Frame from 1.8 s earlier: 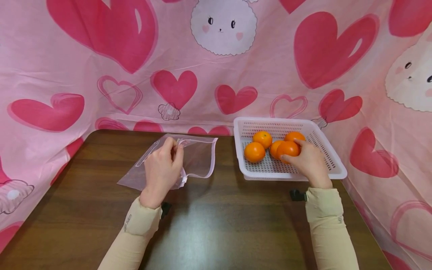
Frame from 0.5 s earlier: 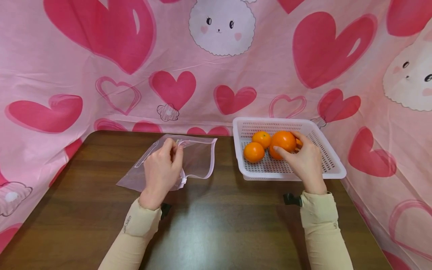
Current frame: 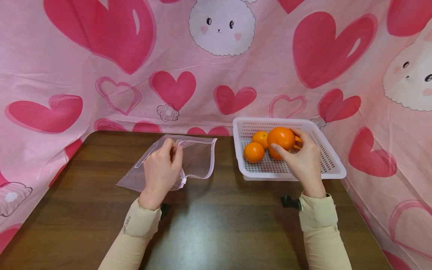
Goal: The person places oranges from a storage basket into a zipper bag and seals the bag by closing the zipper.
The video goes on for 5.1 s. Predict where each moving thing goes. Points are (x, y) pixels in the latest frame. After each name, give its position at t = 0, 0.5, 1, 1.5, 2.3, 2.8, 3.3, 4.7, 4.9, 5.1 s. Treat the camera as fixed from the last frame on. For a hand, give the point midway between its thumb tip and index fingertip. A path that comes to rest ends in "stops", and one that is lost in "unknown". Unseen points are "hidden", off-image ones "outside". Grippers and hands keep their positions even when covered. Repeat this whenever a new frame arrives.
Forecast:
orange: (281, 140) (273, 139) (265, 141) (258, 144) (249, 147) (240, 150) (232, 153) (202, 163) (199, 164) (197, 164)
right hand: (283, 137) (276, 137) (267, 138) (260, 141) (251, 145) (243, 148) (234, 151) (204, 159) (200, 160) (197, 160)

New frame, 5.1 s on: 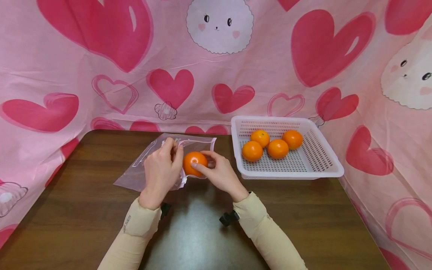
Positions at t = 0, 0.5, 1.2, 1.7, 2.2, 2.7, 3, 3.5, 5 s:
orange: (195, 164) (191, 166) (186, 167) stops
right hand: (195, 159) (189, 162) (185, 160) (186, 161) (190, 162) (194, 163) (197, 163) (207, 160) (232, 145)

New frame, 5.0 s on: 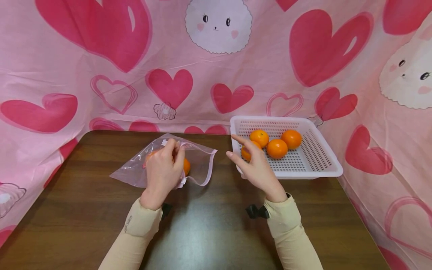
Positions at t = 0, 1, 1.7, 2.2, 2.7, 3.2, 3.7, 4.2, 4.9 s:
orange: (248, 152) (248, 152) (250, 151) (249, 152) (250, 160) (250, 161) (250, 158) (250, 155) (250, 150)
right hand: (231, 145) (245, 138) (248, 143) (246, 148) (247, 155) (248, 158) (247, 155) (247, 151) (248, 145)

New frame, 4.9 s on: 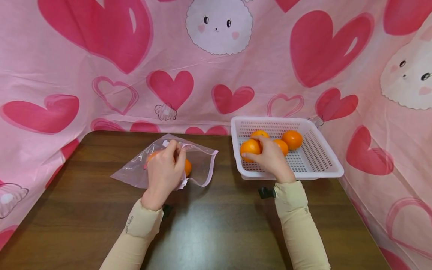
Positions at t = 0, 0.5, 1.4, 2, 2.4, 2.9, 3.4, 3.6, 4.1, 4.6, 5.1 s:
orange: (250, 151) (251, 148) (246, 143) (239, 146) (232, 151) (221, 158) (210, 166) (207, 167) (196, 176) (193, 174) (192, 171)
left hand: (180, 153) (180, 153) (180, 153) (180, 153) (181, 152) (180, 152) (180, 152) (181, 152) (183, 153) (188, 157) (187, 157)
right hand: (248, 146) (249, 143) (247, 138) (240, 140) (233, 145) (222, 152) (209, 160) (206, 160) (199, 170) (191, 173) (186, 174)

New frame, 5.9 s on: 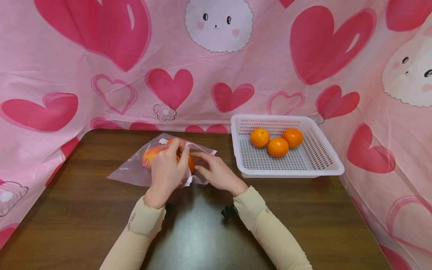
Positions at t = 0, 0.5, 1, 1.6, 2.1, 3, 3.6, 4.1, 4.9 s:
right hand: (191, 162) (194, 161) (199, 160) (214, 150) (229, 143) (251, 136) (267, 134) (275, 137) (277, 146)

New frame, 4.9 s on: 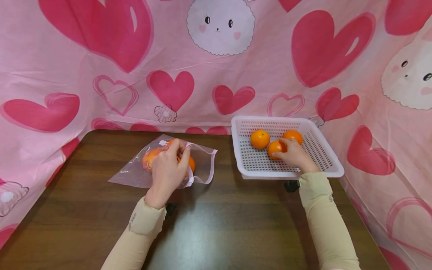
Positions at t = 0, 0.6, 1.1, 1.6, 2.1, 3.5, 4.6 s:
orange: (277, 151) (273, 156) (273, 156) (273, 152) (273, 146) (262, 138) (239, 147)
right hand: (277, 147) (275, 153) (275, 154) (276, 149) (275, 144) (265, 134) (241, 144)

